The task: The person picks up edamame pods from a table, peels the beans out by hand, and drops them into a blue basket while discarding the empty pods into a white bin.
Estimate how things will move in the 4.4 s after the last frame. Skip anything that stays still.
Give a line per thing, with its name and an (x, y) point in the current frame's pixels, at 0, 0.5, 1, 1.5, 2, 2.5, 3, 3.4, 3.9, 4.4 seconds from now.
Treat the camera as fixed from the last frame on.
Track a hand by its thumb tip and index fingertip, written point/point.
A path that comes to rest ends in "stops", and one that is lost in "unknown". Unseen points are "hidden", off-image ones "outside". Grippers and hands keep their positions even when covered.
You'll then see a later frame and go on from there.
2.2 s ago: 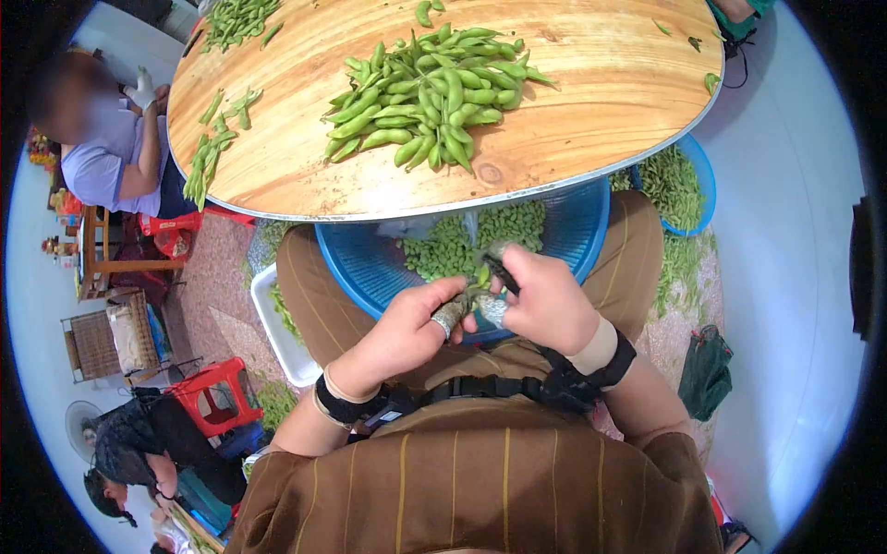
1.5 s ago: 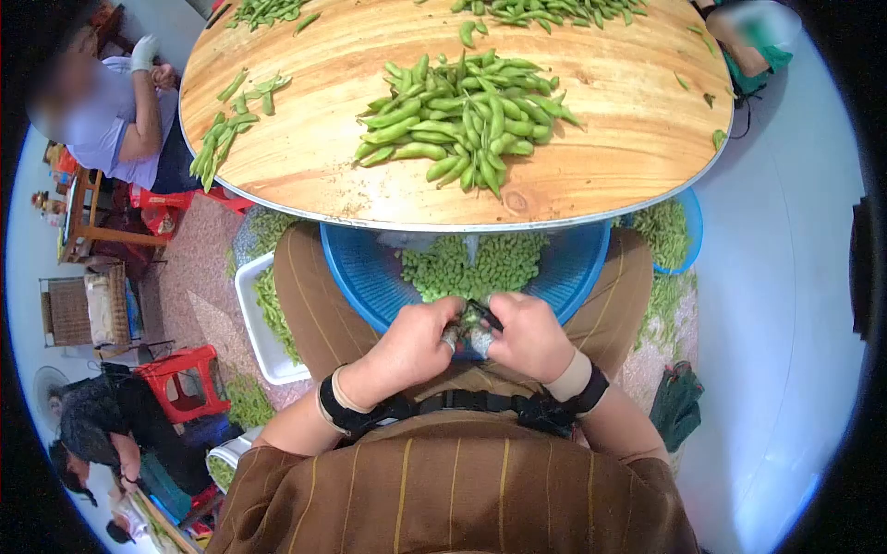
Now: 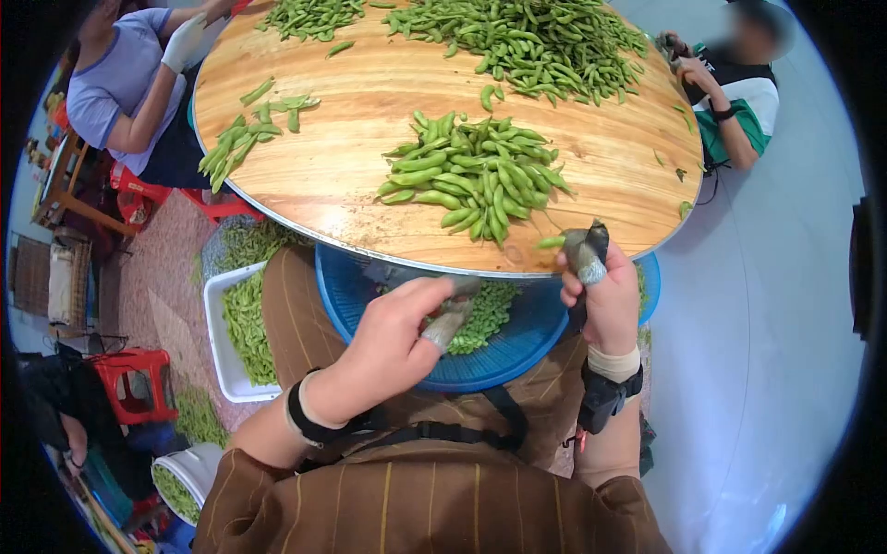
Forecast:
green edamame pod: (553, 242) (505, 299) (498, 314) (487, 329) (486, 353) (477, 326) (470, 338) (437, 334) (430, 343) hidden
small black shelling tool: (597, 240) (600, 267) (642, 331) (513, 340) (502, 357) (493, 336) (490, 338) (493, 335) (498, 336) (557, 256)
left hand: (448, 315)/(463, 291) (491, 319)/(500, 329) (482, 341)/(491, 340) (473, 351)/(480, 345) (468, 361)/(470, 374) (456, 334)/(465, 326) (450, 353)/(463, 346) (426, 348)/(439, 348) (396, 360)/(417, 345) (328, 337)/(338, 306)
right hand: (576, 247)/(567, 241) (586, 273)/(573, 269) (633, 344)/(630, 333) (507, 363)/(492, 329) (510, 355)/(482, 341) (491, 346)/(474, 324) (480, 350)/(490, 326) (485, 346)/(487, 327) (499, 343)/(499, 324) (530, 268)/(529, 252)

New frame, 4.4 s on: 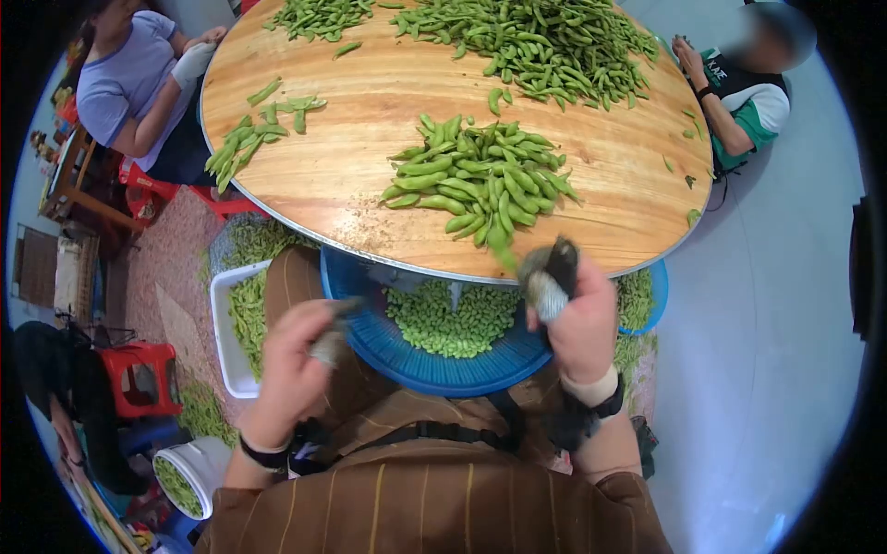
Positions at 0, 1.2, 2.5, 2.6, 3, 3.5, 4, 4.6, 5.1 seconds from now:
green edamame pod: (503, 253) (483, 344) (462, 345) (463, 345) (457, 347) hidden hidden hidden hidden
green edamame pod: hidden hidden hidden hidden hidden hidden (575, 215) (499, 337) (485, 313)
small black shelling tool: (561, 265) (504, 346) (483, 342) (482, 344) (473, 344) (538, 235) (615, 231) (549, 309) (518, 324)
left hand: (330, 340)/(340, 309) (475, 358)/(474, 358) (439, 353)/(461, 338) (439, 362)/(460, 353) (436, 365)/(451, 355) (261, 338)/(256, 305) (452, 320)/(461, 295) (482, 331)/(504, 343) (462, 343)/(470, 330)
right hand: (534, 276)/(533, 260) (507, 359)/(481, 337) (479, 357)/(483, 337) (480, 357)/(483, 337) (471, 359)/(478, 343) (520, 240)/(531, 219) (599, 232)/(586, 221) (524, 329)/(512, 314) (508, 343)/(498, 310)

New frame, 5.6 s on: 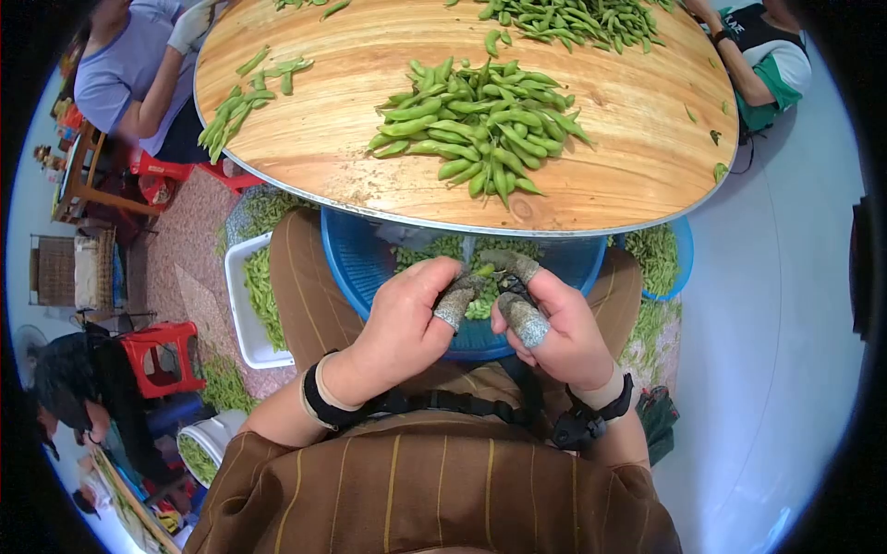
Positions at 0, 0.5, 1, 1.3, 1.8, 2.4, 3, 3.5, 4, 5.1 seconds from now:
green edamame pod: (484, 273) (489, 296) (479, 299) (488, 304) (482, 311) (453, 275) (457, 262) hidden hidden hidden
green edamame pod: hidden hidden hidden hidden hidden hidden hidden (478, 278) (481, 287) (479, 302)
small black shelling tool: (513, 285) (508, 295) (503, 299) (519, 291) (513, 288) (504, 300) (471, 307) (513, 285) (505, 290) (504, 303)
left hand: (453, 303)/(463, 277) (466, 311)/(472, 315) (464, 296)/(467, 295) (473, 309)/(481, 318) (456, 323)/(471, 322) (444, 294)/(448, 270) (449, 278)/(454, 264) (469, 306)/(479, 308) (457, 309)/(462, 296) (457, 318)/(470, 323)
right hand: (509, 318)/(487, 267) (509, 309)/(484, 287) (502, 318)/(482, 299) (503, 307)/(495, 294) (504, 303)/(506, 277) (483, 315)/(503, 300) (460, 319)/(470, 302) (496, 296)/(490, 291) (502, 310)/(486, 283) (488, 311)/(499, 291)

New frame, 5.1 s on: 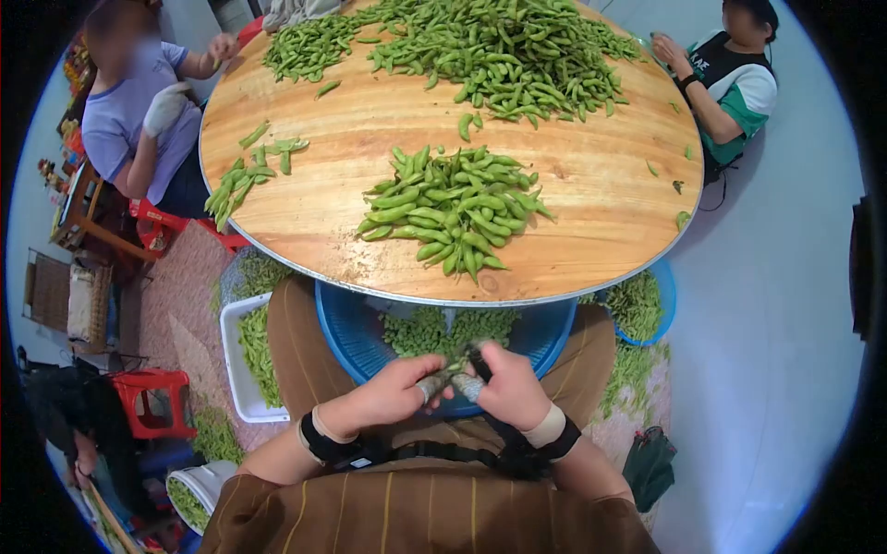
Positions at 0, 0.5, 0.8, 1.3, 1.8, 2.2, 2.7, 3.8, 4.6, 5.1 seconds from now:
green edamame pod: (456, 363) (442, 381) (440, 379) (440, 369) (445, 375) (443, 357) hidden hidden hidden hidden
green edamame pod: hidden hidden hidden hidden hidden hidden (493, 278) (448, 352) (442, 347) (335, 328)
small black shelling tool: (478, 363) (472, 365) (474, 360) (467, 369) (465, 375) (485, 350) (528, 288) (470, 352) (489, 308) (501, 277)
left hand: (437, 377)/(450, 382) (422, 392)/(437, 395) (419, 387)/(431, 390) (418, 385)/(430, 373) (422, 392)/(438, 381) (414, 370)/(427, 363) (278, 350)/(281, 326) (425, 363)/(434, 346) (425, 341)/(433, 347) (329, 347)/(327, 339)
right hand: (464, 371)/(473, 353) (455, 382)/(466, 365) (464, 375)/(465, 356) (454, 386)/(461, 370) (458, 392)/(468, 372) (479, 359)/(485, 343) (505, 298)/(508, 276) (467, 375)/(449, 341) (474, 368)/(457, 344) (493, 296)/(495, 265)

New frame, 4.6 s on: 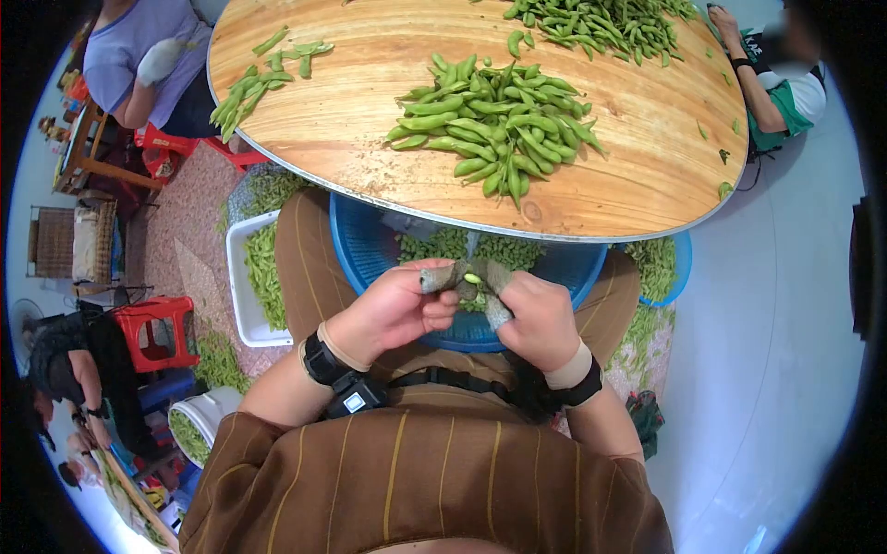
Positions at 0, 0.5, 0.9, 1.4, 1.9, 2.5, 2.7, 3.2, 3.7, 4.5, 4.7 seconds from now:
green edamame pod: (471, 278) (351, 248) hidden hidden hidden hidden hidden hidden hidden hidden hidden
green edamame pod: hidden hidden (520, 184) (514, 238) (514, 265) (496, 263) (501, 272) (487, 285) (482, 294) hidden hidden
small black shelling tool: (532, 240) (551, 208) (567, 218) (541, 260) (537, 271) (528, 281) (548, 275) (537, 278) (507, 294) (557, 189) (576, 209)
left hand: (454, 270)/(462, 277) (343, 271)/(341, 261) (409, 261)/(420, 239) (496, 272)/(511, 264) (490, 290)/(485, 294) (474, 300)/(487, 289) (468, 302)/(485, 288) (458, 301)/(467, 283) (462, 279)/(459, 302) (262, 274)/(254, 257) (397, 268)/(405, 248)
right hand: (502, 305)/(488, 276) (538, 228)/(546, 194) (538, 225)/(545, 201) (530, 283)/(527, 256) (537, 281)/(507, 251) (525, 293)/(504, 274) (520, 285)/(526, 257) (521, 290)/(520, 268) (503, 311)/(500, 293) (564, 215)/(565, 190) (562, 225)/(564, 195)

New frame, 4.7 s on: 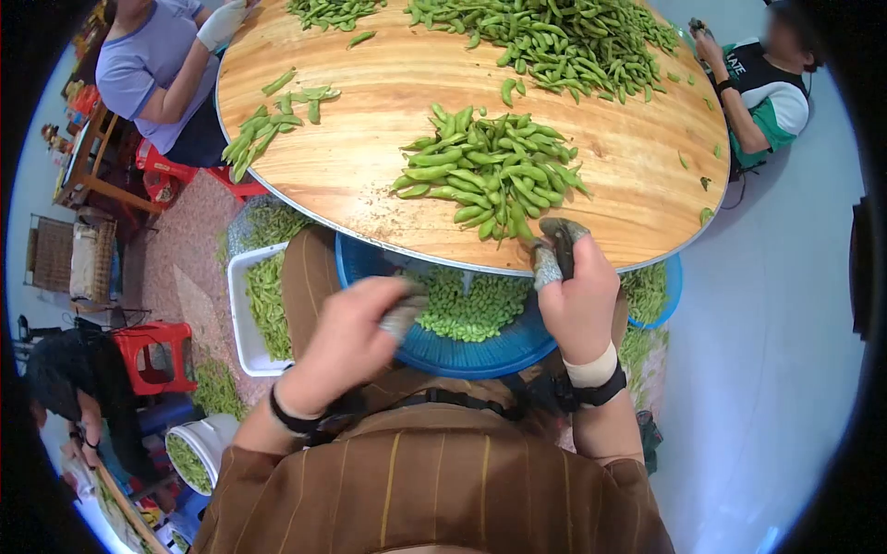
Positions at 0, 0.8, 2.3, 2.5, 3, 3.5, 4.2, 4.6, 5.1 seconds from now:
green edamame pod: (523, 227) (502, 298) (497, 305) (500, 317) (499, 310) (482, 329) (479, 317) (342, 285) hidden
small black shelling tool: (563, 249) (534, 300) (514, 314) (522, 303) (526, 307) (516, 305) (498, 324) (528, 275) (576, 229)
left hand: (405, 306)/(411, 288) (488, 323)/(491, 321) (479, 322)/(477, 333) (481, 326)/(483, 335) (479, 320)/(486, 332) (468, 342)/(478, 346) (458, 318)/(457, 330) (326, 296)/(335, 300) (362, 292)/(358, 274)
right hand: (550, 264)/(552, 237) (526, 323)/(511, 301) (516, 324)/(494, 313) (515, 320)/(501, 309) (504, 323)/(501, 315) (496, 327)/(502, 320) (486, 332)/(491, 320) (525, 292)/(526, 270) (547, 234)/(545, 212)

